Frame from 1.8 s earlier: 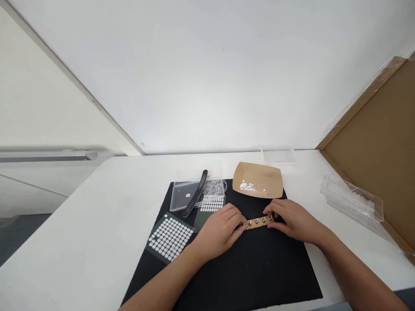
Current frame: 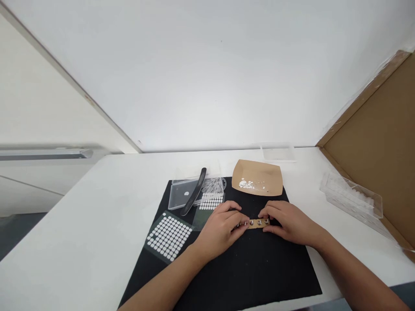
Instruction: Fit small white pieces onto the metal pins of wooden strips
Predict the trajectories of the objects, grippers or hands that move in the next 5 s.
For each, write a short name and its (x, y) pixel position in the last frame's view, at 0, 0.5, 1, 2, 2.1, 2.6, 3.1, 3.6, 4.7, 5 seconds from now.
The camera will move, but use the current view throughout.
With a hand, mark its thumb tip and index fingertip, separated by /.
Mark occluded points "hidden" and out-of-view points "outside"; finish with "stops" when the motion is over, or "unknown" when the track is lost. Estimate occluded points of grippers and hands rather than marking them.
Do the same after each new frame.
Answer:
right hand: (265, 229)/(261, 220) (262, 232)/(257, 220) (263, 232)/(257, 221) (262, 231)/(258, 222) (262, 232)/(259, 223) (263, 232)/(259, 222) (262, 232)/(256, 224) (262, 232)/(254, 223) (256, 227)/(256, 225) (256, 226)/(256, 225)

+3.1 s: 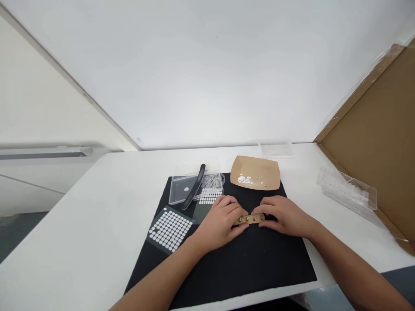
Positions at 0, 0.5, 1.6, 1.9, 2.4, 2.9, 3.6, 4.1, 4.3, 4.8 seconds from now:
right hand: (260, 225)/(253, 217) (260, 224)/(251, 216) (254, 220)/(254, 218) stops

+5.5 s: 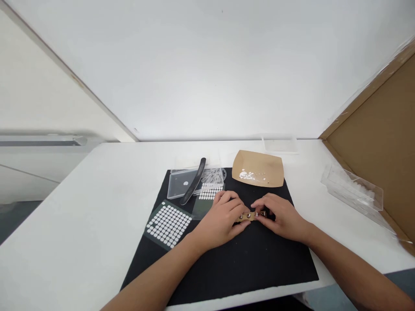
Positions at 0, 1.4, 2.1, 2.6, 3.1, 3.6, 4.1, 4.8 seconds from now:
left hand: (250, 220)/(248, 217) (249, 221)/(248, 217) (254, 224)/(257, 217) (254, 221)/(256, 218) (252, 214)/(252, 215) (249, 210)/(248, 212) stops
right hand: (259, 216)/(253, 208) (259, 214)/(264, 223) (259, 219)/(260, 222) (260, 216)/(260, 221) (260, 213)/(261, 217) (260, 215)/(261, 217) (260, 217)/(263, 221) (260, 215)/(266, 223)

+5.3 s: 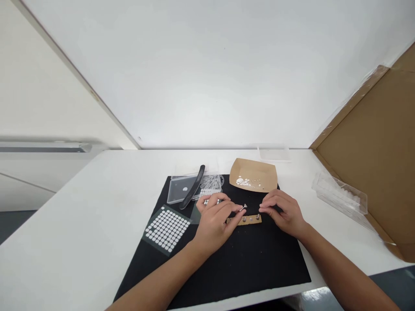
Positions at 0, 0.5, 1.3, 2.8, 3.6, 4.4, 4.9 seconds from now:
small dark decorated nail tip: (245, 206) (245, 208) (247, 211) hidden hidden (250, 218) hidden
small dark decorated nail tip: (257, 217) (257, 217) (257, 217) hidden hidden (256, 209) (249, 217)
left hand: (242, 207)/(241, 211) (241, 208)/(240, 212) (242, 211)/(243, 213) (249, 224)/(246, 217) (245, 219)/(244, 218) (250, 225)/(248, 212) (246, 216)/(249, 218)
right hand: (262, 207)/(262, 209) (278, 190)/(279, 204) (272, 180)/(274, 185) (252, 220)/(250, 218) (254, 220)/(250, 221) (265, 214)/(261, 205) (264, 217)/(260, 212)

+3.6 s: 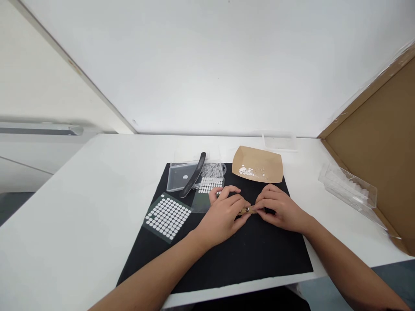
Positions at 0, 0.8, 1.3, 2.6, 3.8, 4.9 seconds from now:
small dark decorated nail tip: hidden (261, 201) (253, 209) hidden (255, 209) (255, 208)
left hand: (248, 210)/(248, 209) (254, 216)/(251, 204) (250, 207)/(253, 210) (251, 207)/(252, 209) (259, 213)/(256, 213) (256, 210)/(252, 215)
right hand: (258, 211)/(253, 212) (271, 207)/(267, 197) (270, 210)/(266, 205) (258, 207)/(255, 211) (259, 203)/(262, 209) (260, 207)/(263, 213)

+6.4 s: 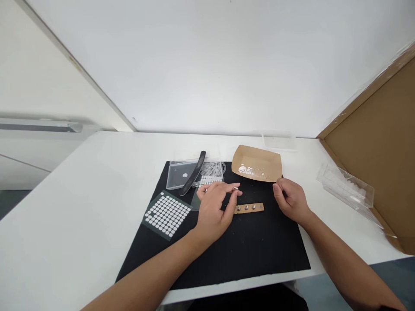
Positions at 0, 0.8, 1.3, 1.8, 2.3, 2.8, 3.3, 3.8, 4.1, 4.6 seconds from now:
small dark decorated nail tip: (236, 189) (240, 191) (242, 196) (249, 202) (249, 200) (252, 203) (255, 204) (255, 207) (266, 201) (262, 205)
left hand: (233, 192)/(240, 188) (236, 193)/(240, 192) (240, 195)/(244, 196) (247, 200)/(249, 203) (245, 199)/(250, 200) (249, 205)/(254, 204) (247, 204)/(255, 205) (252, 209)/(254, 211) (254, 212)/(253, 208) (249, 210)/(249, 205)
right hand: (274, 185)/(282, 197) (270, 182)/(269, 183) (278, 176)/(277, 183) (274, 171)/(271, 164) (255, 203)/(251, 195) (253, 207)/(250, 199) (255, 207)/(252, 197) (257, 214)/(253, 208) (268, 206)/(265, 202) (263, 209)/(262, 206)

